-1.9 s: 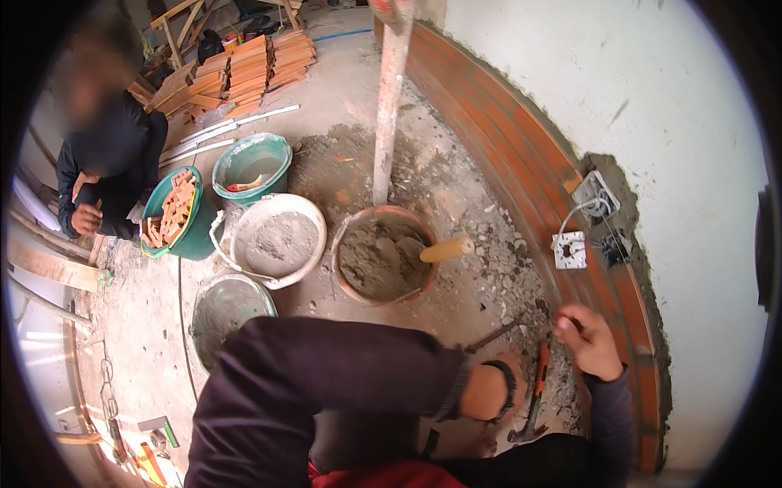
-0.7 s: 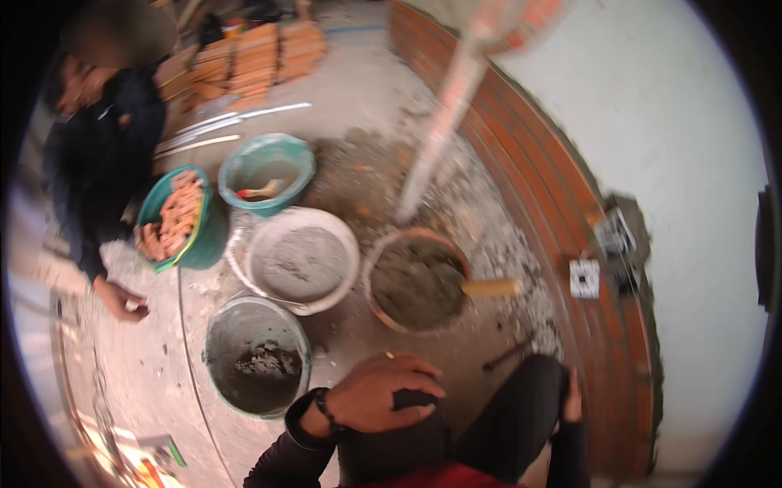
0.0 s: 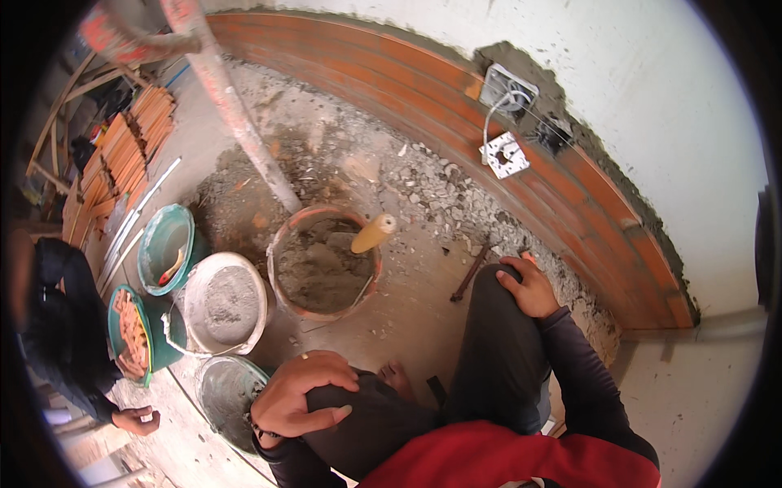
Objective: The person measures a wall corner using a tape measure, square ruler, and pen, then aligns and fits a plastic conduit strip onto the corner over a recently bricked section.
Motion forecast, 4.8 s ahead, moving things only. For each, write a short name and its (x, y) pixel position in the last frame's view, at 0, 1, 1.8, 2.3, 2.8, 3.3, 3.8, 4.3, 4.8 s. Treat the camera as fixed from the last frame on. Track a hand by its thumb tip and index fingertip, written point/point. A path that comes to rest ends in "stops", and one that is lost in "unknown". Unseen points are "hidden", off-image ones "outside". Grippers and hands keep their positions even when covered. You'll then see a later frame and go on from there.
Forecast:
left hand: (344, 415)/(352, 388) (376, 396)/(390, 380) (410, 370)/(424, 359) (417, 363)/(416, 355) (508, 300)/(491, 299) (680, 336)/(677, 328) (705, 320)/(697, 324) (704, 314)/(700, 321) (702, 296)/(701, 300)
right hand: (502, 274)/(506, 262) (537, 300)/(531, 284) (575, 361)/(575, 340) (631, 328)/(623, 327) (668, 359)/(665, 355) (697, 342)/(691, 339) (699, 346)/(698, 344) (701, 349)/(707, 336) (636, 401)/(634, 392)

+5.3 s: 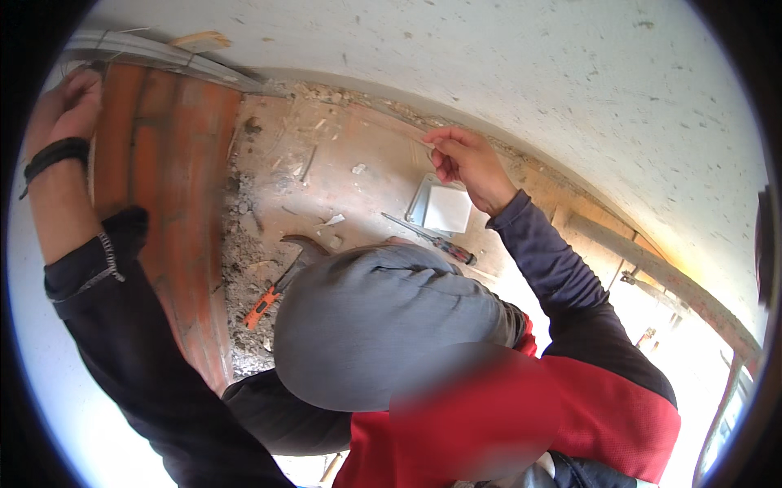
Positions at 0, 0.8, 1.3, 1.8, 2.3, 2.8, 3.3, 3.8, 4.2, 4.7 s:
thin guide string line: hidden hidden hidden (179, 274) (174, 250) (177, 232) (179, 231) (197, 212) (216, 204) (233, 201)
right hand: (438, 143)/(426, 144) (157, 22)/(148, 33) (146, 10)/(140, 13) outside/(129, 10) (150, 8)/(142, 17) (134, 46)/(135, 57) (120, 39)/(134, 35) (76, 89)/(81, 80) outside (221, 22)/(216, 11)

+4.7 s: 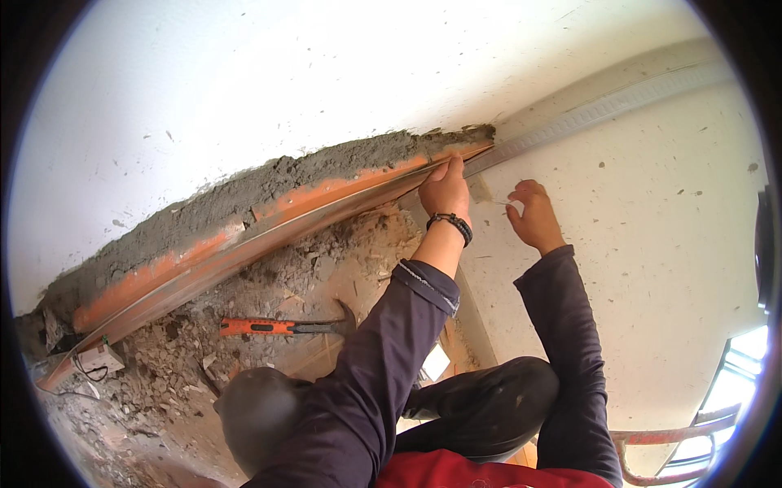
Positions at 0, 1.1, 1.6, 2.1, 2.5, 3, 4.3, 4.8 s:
right hand: (511, 207)/(512, 200) (456, 359)/(451, 353) (437, 462)/(434, 460) (435, 478)/(431, 475) outside outside outside outside

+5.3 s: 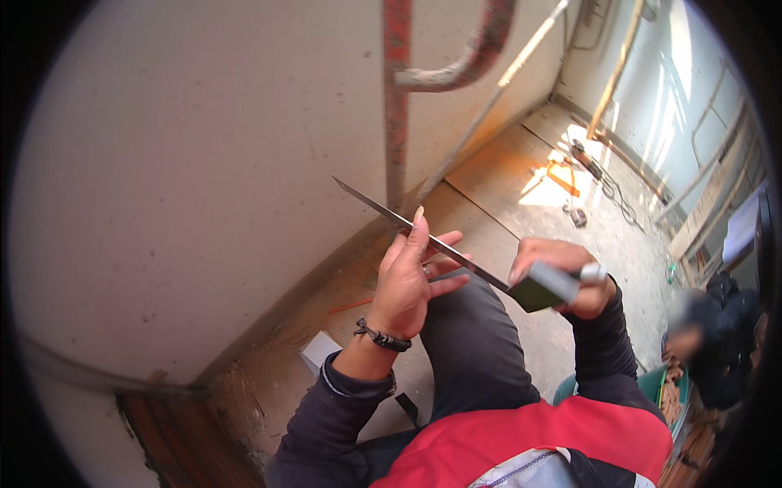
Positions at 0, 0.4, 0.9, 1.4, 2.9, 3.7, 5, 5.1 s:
steel try square with green handle: (462, 260) (206, 236) (89, 318) (93, 308) (179, 225) (514, 257) (523, 225) (523, 225)
black pen with white ends: (584, 274) (375, 410) (86, 262) (76, 268) (252, 239) (526, 272) (577, 209) (586, 215)
left hand: (416, 220)/(432, 221) (147, 255)/(179, 209) (60, 361)/(65, 311) (86, 331)/(106, 315) (140, 279)/(188, 213) (413, 263)/(428, 263) (316, 364)/(296, 364) (318, 362)/(298, 363)
right hand: (550, 313)/(515, 275) (362, 357)/(346, 341) (98, 273)/(121, 289) (65, 282)/(87, 295) (263, 269)/(275, 258) (515, 281)/(515, 285) (575, 229)/(588, 226) (574, 229)/(587, 231)

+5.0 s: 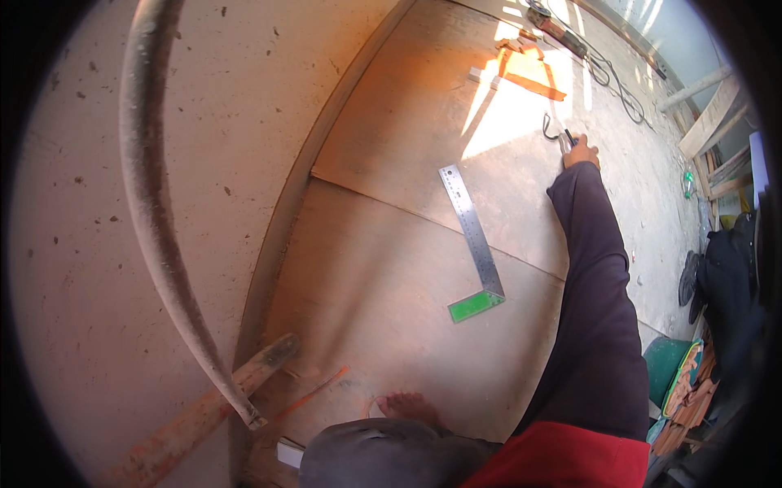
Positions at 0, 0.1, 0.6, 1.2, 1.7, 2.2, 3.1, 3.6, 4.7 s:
black pen with white ends: (569, 138) (586, 149) (474, 292) outside hidden hidden outside outside outside
tape measure: (569, 145) (579, 154) (506, 450) hidden hidden hidden hidden hidden hidden
left hand: (294, 472)/(281, 467) (294, 471)/(282, 466) (251, 481)/(236, 463) unknown
right hand: (568, 165)/(587, 156) (568, 167)/(587, 164) (487, 316)/(468, 337) unknown

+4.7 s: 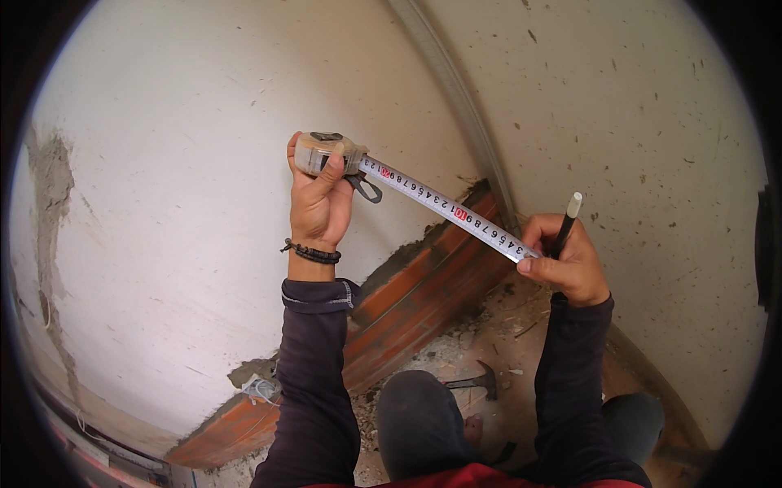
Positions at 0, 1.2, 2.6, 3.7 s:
black pen with white ends: (565, 228) (561, 204) (513, 281) (550, 357)
tape measure: (325, 155) (414, 97) (454, 116) (479, 188)
left hand: (335, 155)/(306, 131) (446, 122)/(406, 76) (464, 114)/(436, 71) (465, 109)/(432, 68)
right hand: (520, 267)/(530, 261) (535, 216)/(534, 216) (513, 285)/(508, 259) (546, 355)/(552, 355)

